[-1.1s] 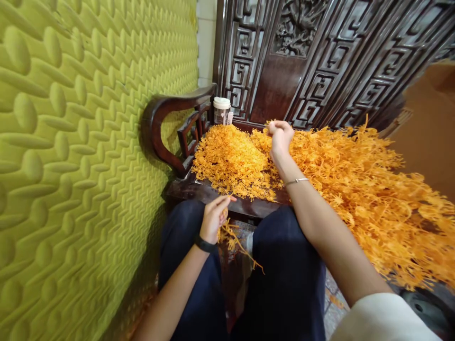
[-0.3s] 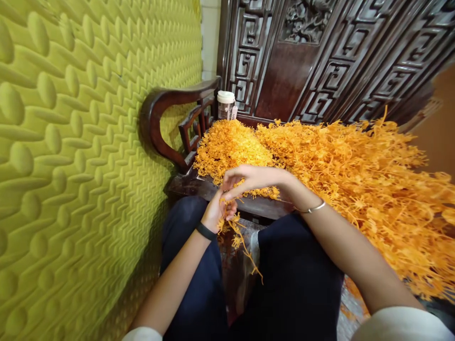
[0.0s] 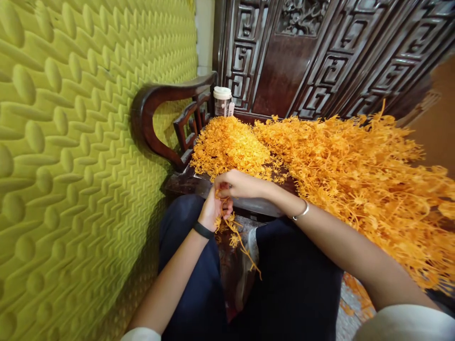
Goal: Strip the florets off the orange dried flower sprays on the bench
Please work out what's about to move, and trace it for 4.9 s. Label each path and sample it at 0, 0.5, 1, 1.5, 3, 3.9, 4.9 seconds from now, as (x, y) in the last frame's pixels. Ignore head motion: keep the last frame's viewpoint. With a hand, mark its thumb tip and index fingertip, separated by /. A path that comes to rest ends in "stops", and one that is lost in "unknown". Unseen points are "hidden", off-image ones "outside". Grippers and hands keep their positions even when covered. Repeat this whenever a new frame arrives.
orange dried flower spray: (232, 227) (229, 222) (227, 220) (224, 217) (231, 223) (235, 218) (230, 217)
left hand: (216, 182)/(230, 196) (229, 181)/(230, 186) (230, 182)/(233, 183) (226, 173)/(227, 172) (224, 183)/(235, 180) (215, 182)/(226, 183) (233, 188)/(230, 180)
right hand: (220, 196)/(220, 195) (222, 174)/(225, 177) (223, 179)/(227, 177) (219, 164)/(221, 166) (266, 132)/(268, 135) (220, 216)/(225, 210) (232, 182)/(229, 182)

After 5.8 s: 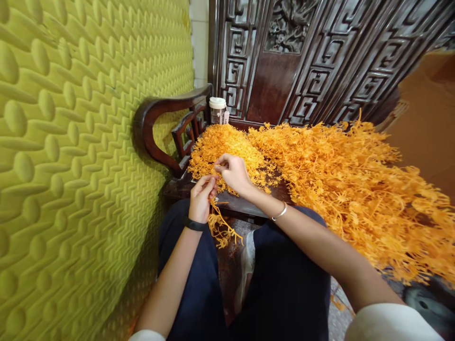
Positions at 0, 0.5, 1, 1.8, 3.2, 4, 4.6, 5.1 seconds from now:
orange dried flower spray: (218, 218) (223, 233) (226, 222) (219, 214) (223, 226) (223, 237) (227, 219) (228, 220)
left hand: (218, 179)/(218, 177) (223, 198)/(226, 197) (223, 196)/(224, 190) (203, 188)/(206, 185) (222, 189)/(223, 192) (221, 195)/(224, 198) (222, 192)/(223, 190) (222, 191)/(221, 193)
right hand: (217, 168)/(214, 168) (263, 127)/(263, 125) (251, 145)/(250, 141) (219, 201)/(225, 201) (218, 175)/(222, 172) (264, 128)/(267, 126) (249, 143)/(250, 143) (223, 198)/(230, 194)

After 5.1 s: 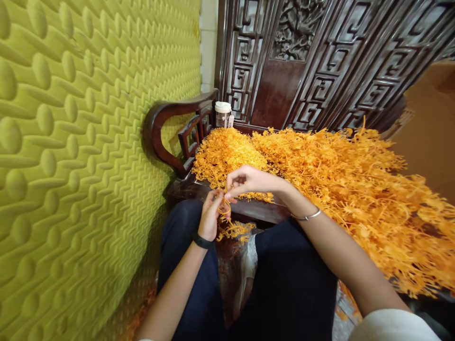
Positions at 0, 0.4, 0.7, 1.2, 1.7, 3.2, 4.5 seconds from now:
left hand: (225, 193)/(223, 195) (220, 192)/(223, 197) (221, 192)/(223, 199) (225, 194)/(223, 197) (225, 192)/(230, 196) (223, 194)/(236, 191) (214, 195)/(213, 182)
right hand: (226, 199)/(232, 196) (226, 207)/(224, 198) (226, 202)/(225, 199) (223, 185)/(228, 188) (224, 180)/(229, 182) (267, 143)/(269, 136) (225, 209)/(237, 211)

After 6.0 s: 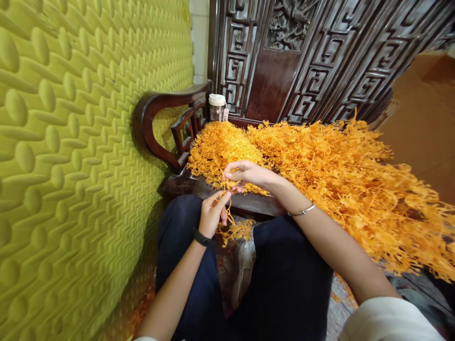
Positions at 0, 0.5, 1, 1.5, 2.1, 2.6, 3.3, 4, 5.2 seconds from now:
orange dried flower spray: (230, 216) (228, 216) (227, 217) (224, 213) (232, 226) (234, 218) (231, 210) (232, 177) (206, 213)
left hand: (231, 194)/(235, 197) (220, 188)/(224, 197) (217, 186)/(222, 196) (214, 180)/(214, 190) (214, 190)/(225, 192) (214, 191)/(218, 182) (221, 193)/(225, 182) (209, 190)/(246, 206) (224, 199)/(237, 199)
right hand: (223, 177)/(225, 180) (221, 185)/(217, 177) (217, 179)/(223, 174) (214, 168)/(219, 168) (273, 134)/(278, 130) (242, 148)/(240, 145) (224, 179)/(217, 165) (231, 153)/(237, 148) (249, 317)/(230, 319)

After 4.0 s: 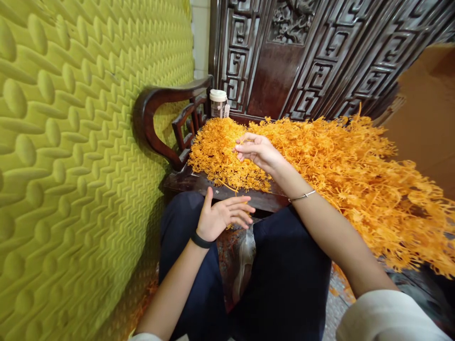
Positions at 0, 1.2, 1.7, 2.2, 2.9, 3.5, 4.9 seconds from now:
orange dried flower spray: (235, 172) (208, 209) (210, 212) (211, 206) (203, 196) (207, 194) (208, 203)
left hand: (211, 186)/(248, 202) (226, 195)/(240, 195) (232, 196)/(231, 217) (224, 189)/(222, 205) (211, 173)/(209, 186) (229, 178)/(221, 192) (225, 188)/(217, 204)
right hand: (234, 148)/(239, 143) (252, 310)/(233, 312) (220, 188)/(226, 187) (215, 173)/(225, 173) (209, 150)/(211, 156) unknown

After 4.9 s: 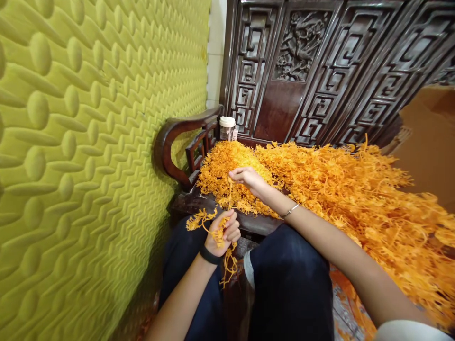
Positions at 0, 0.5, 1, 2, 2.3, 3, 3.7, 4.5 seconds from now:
orange dried flower spray: (218, 230) (227, 244) (224, 241) (215, 230) (213, 229) (228, 258) (218, 257) (219, 248)
left hand: (236, 215)/(227, 232) (256, 240)/(240, 256) (249, 232)/(236, 250) (227, 209)/(218, 226) (226, 207)/(217, 224) (253, 246)/(240, 265) (244, 250)/(230, 261) (234, 230)/(224, 250)
right hand: (230, 172)/(235, 175) (251, 159)/(253, 155) (230, 182)/(229, 187) (224, 168)/(227, 179) (225, 165)/(224, 174) (247, 162)/(250, 170) (242, 167)/(244, 157) (230, 190)/(230, 190)

